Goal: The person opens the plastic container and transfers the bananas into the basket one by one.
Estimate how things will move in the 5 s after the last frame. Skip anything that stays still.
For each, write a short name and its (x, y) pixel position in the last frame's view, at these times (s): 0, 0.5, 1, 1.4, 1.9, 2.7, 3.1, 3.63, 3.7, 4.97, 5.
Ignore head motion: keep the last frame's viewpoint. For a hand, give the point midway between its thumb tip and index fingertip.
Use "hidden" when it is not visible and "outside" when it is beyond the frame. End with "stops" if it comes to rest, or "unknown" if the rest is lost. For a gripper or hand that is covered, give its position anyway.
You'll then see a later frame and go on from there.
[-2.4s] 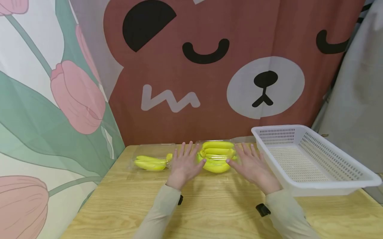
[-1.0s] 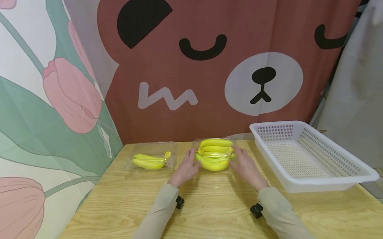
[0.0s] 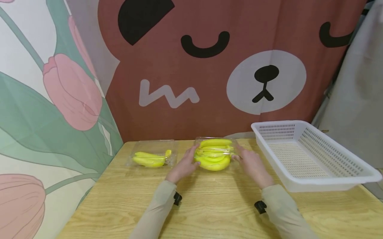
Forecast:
large yellow banana bunch: (215, 145) (215, 145) (215, 145) (215, 145) (215, 145) (212, 147) (212, 147) (213, 147) (213, 147) (214, 137) (214, 137)
right hand: (235, 150) (240, 147) (242, 134) (240, 136) (232, 137) (216, 143) (217, 143) (219, 144) (219, 143) (221, 136) (221, 136)

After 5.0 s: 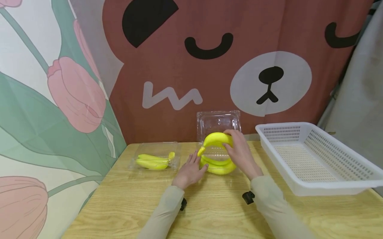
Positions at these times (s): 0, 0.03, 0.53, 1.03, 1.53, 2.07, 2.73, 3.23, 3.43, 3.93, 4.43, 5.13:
large yellow banana bunch: (218, 139) (218, 139) (219, 137) (225, 135) (236, 130) (251, 131) (271, 129) (289, 134) (295, 136) (308, 137) (307, 146) (307, 157)
right hand: (225, 138) (226, 138) (228, 137) (234, 135) (246, 132) (260, 133) (281, 132) (300, 137) (306, 137) (322, 140) (321, 147) (317, 148)

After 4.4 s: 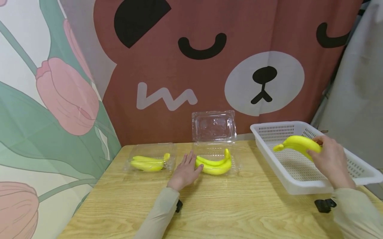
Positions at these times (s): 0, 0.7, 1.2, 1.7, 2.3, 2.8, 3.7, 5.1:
large yellow banana bunch: (300, 145) (300, 156) stops
right hand: (314, 146) (311, 147) (304, 145) (293, 142) (270, 140) (254, 141) (230, 144) (212, 160)

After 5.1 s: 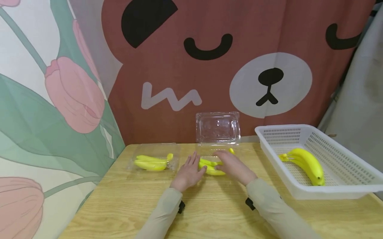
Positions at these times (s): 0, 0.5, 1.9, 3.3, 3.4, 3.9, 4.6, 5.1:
large yellow banana bunch: (217, 168) (219, 165) (219, 153) (239, 139) (242, 139) (258, 139) (289, 142) (300, 149)
right hand: (215, 162) (212, 168) (210, 153) (227, 137) (229, 137) (244, 137) (273, 139) (284, 143)

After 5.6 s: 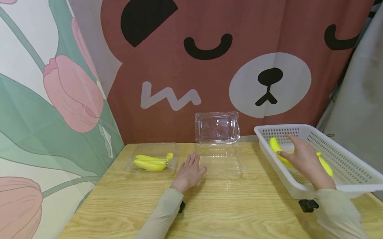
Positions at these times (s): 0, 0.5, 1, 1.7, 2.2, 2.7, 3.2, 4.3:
large yellow banana bunch: (287, 159) (294, 171) stops
left hand: (204, 160) (204, 160) (205, 160) (193, 149) (167, 149) (148, 155) (139, 162) (136, 160)
right hand: (284, 144) (279, 144) (269, 144) (231, 145) (197, 152) (179, 158) (169, 160) (167, 162)

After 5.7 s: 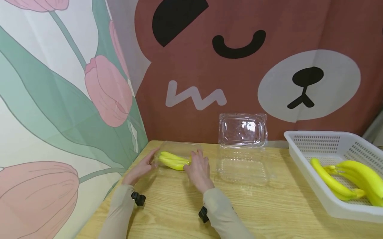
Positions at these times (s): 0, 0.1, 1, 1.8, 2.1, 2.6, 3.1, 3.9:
clear perforated plastic clamshell container: (177, 159) (176, 159) (178, 156) (179, 154) (184, 147) stops
left hand: (159, 157) (159, 157) (158, 158) (162, 161) (162, 161) (165, 159) stops
right hand: (191, 160) (190, 160) (193, 152) (199, 142) (200, 140) (193, 144) (175, 158) (180, 163)

